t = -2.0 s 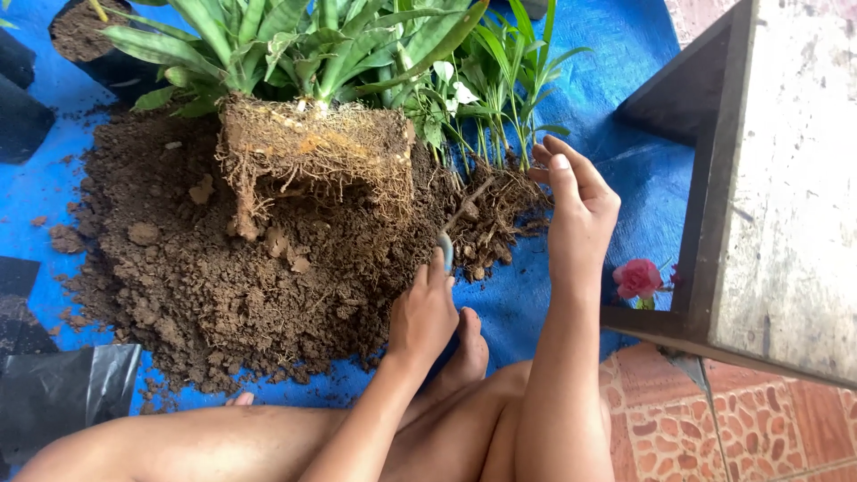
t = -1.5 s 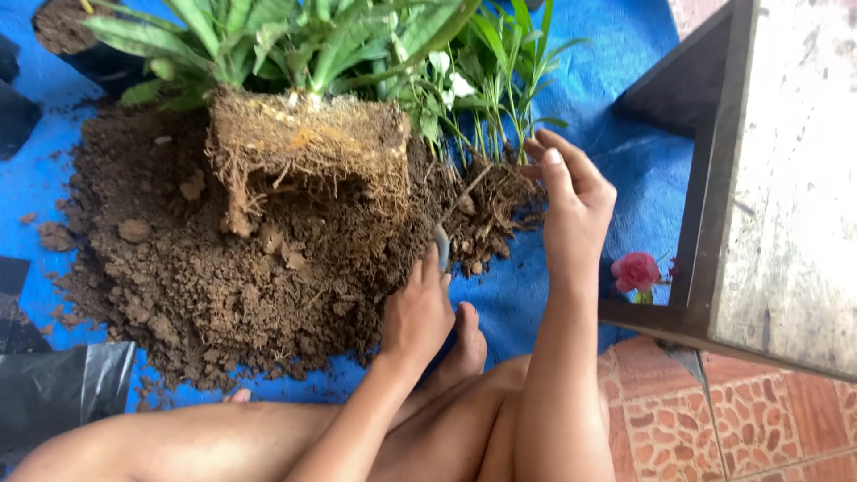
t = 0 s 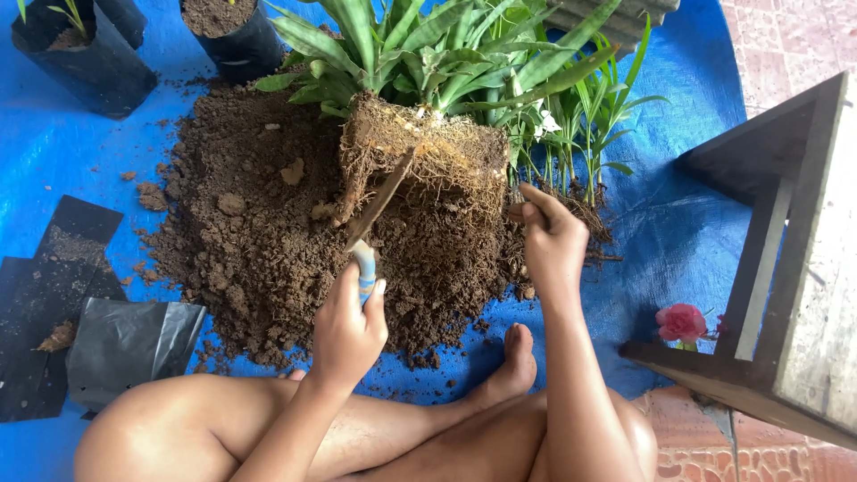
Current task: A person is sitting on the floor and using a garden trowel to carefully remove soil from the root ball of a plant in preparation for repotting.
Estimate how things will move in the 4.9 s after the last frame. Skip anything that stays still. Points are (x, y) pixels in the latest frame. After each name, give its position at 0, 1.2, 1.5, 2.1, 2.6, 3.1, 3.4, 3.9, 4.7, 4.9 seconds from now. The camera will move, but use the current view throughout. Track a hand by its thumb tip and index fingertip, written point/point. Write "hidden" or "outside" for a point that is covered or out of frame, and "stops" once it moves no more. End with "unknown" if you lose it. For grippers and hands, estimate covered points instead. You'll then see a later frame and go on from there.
garden trowel with blue handle: (363, 229) (396, 244) (387, 242) (381, 241) (374, 239) (373, 239) (370, 236) (372, 241) (403, 251) (391, 245)
left hand: (380, 281)/(371, 257) (409, 292)/(396, 268) (402, 286)/(389, 264) (395, 283)/(382, 262) (384, 282)/(373, 257) (373, 283)/(368, 252) (371, 280)/(369, 252) (376, 285)/(372, 255) (404, 299)/(400, 266) (416, 286)/(398, 261)
right hand: (528, 208)/(520, 190) (501, 203)/(505, 177) (498, 208)/(508, 178) (489, 204)/(491, 181) (486, 203)/(490, 178) (490, 203)/(500, 174) (485, 207)/(492, 179) (485, 208)/(492, 181) (488, 206)/(494, 178) (485, 207)/(497, 175)

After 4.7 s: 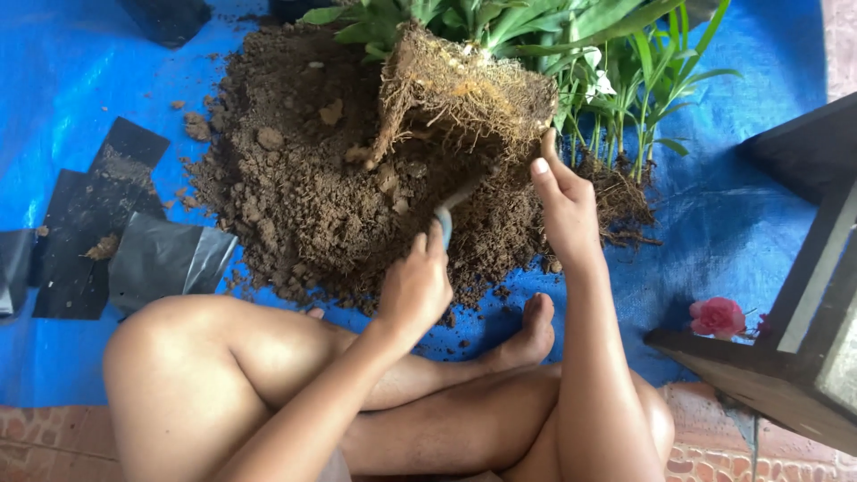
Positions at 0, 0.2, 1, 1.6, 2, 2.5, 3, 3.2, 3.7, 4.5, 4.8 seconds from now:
garden trowel with blue handle: (445, 209) (434, 201) (469, 219) (478, 205) (481, 195) (473, 190) (475, 191) (473, 194) (455, 194) (451, 191) (448, 194)
left hand: (441, 258)/(440, 224) (454, 246)/(438, 220) (454, 226)/(464, 242) (461, 215)/(484, 217) (451, 205)/(485, 203) (448, 195)/(480, 200) (460, 186)/(461, 217) (449, 198)/(479, 205) (436, 191)/(464, 203) (458, 229)/(450, 225) (462, 231)/(454, 224)
right hand: (541, 169)/(549, 142) (538, 169)/(553, 139) (555, 163)/(555, 139) (556, 157)/(567, 123) (553, 150)/(568, 119) (553, 144)/(558, 121) (543, 147)/(554, 119) (545, 147)/(554, 120) (550, 148)/(558, 121) (506, 155)/(529, 97) (506, 144)/(515, 92)

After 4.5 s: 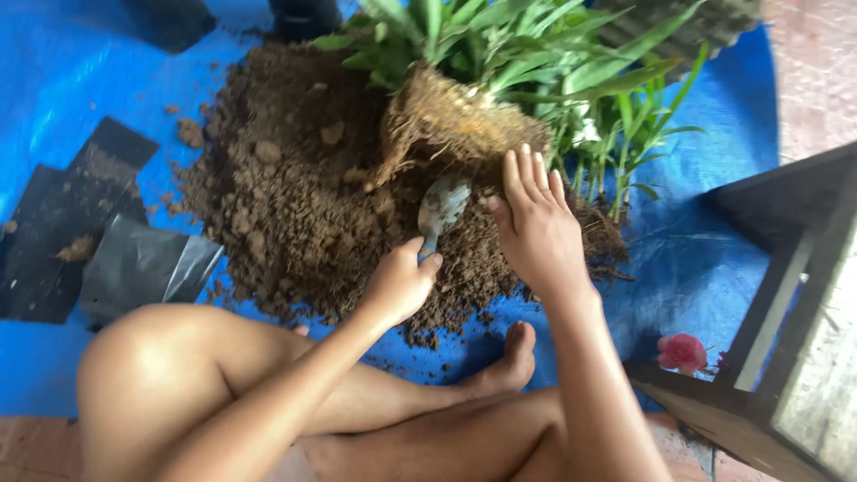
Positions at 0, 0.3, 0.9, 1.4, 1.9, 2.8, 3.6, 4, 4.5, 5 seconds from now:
garden trowel with blue handle: (434, 225) (431, 228) (428, 224) (427, 227) (410, 216) (424, 216) stops
left hand: (441, 262)/(432, 255) (445, 265)/(436, 255) (427, 256)/(425, 246) (425, 267)/(417, 250) (403, 265)/(402, 231) (399, 276)/(415, 227) (394, 271)/(409, 226) (395, 276)/(411, 229) (395, 279)/(413, 230) (398, 272)/(414, 226)
right hand: (488, 199)/(510, 149) (488, 188)/(498, 144) (486, 186)/(496, 149) (500, 185)/(511, 142) (500, 191)/(510, 155) (497, 193)/(510, 150) (494, 194)/(509, 152) (496, 193)/(510, 152) (492, 191)/(508, 155) (490, 190)/(507, 151)

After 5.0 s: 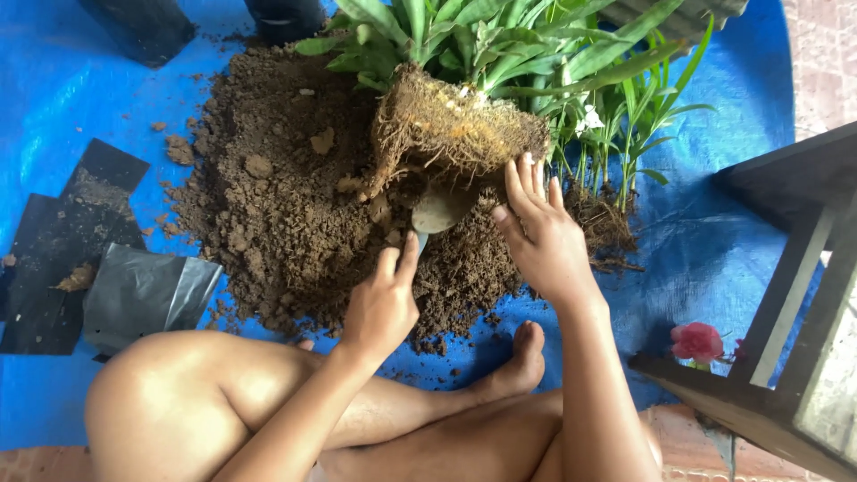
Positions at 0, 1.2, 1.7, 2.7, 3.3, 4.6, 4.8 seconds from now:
left hand: (401, 282)/(416, 234) (404, 279)/(413, 232) (407, 275)/(412, 230) (414, 276)/(413, 236) (418, 274)/(416, 236) (414, 284)/(410, 246) (411, 278)/(408, 239)

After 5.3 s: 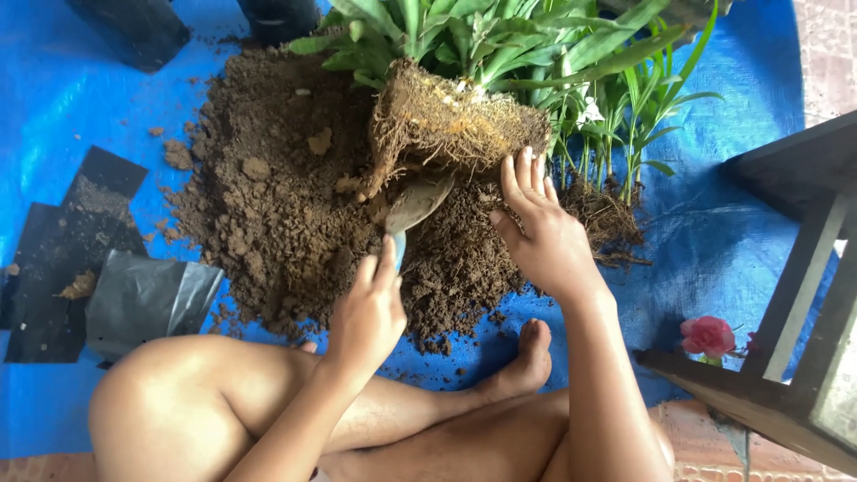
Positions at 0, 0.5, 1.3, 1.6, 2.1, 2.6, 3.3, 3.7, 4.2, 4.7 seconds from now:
garden trowel with blue handle: (398, 226) (401, 239) (401, 231) (404, 225) (389, 216) (373, 212) (392, 219) (375, 210) (406, 231) (388, 218)
left hand: (394, 281)/(393, 239) (387, 291)/(391, 251) (399, 284)/(398, 250) (371, 273)/(388, 235) (367, 271)/(376, 233) (360, 264)/(363, 230) (373, 268)/(379, 240) (360, 262)/(365, 231) (382, 276)/(391, 245) (373, 268)/(380, 236)

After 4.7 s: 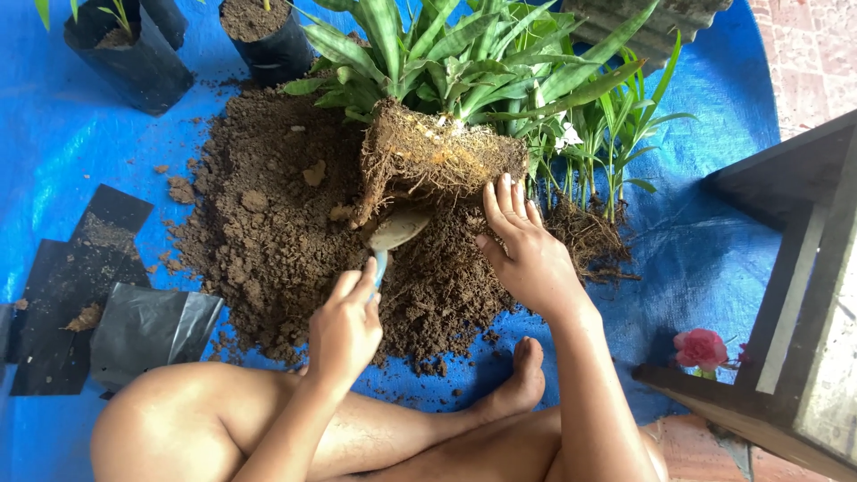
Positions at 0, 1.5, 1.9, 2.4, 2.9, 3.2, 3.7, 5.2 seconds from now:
garden trowel with blue handle: (383, 244) (375, 240) (373, 238) (375, 238) (374, 234) (381, 239) (376, 257) (363, 256)
left hand: (370, 293)/(376, 262) (365, 286)/(371, 254) (369, 286)/(373, 257) (359, 281)/(367, 247) (356, 280)/(363, 246) (359, 293)/(374, 247) (338, 307)/(359, 263) (323, 308)/(341, 270)

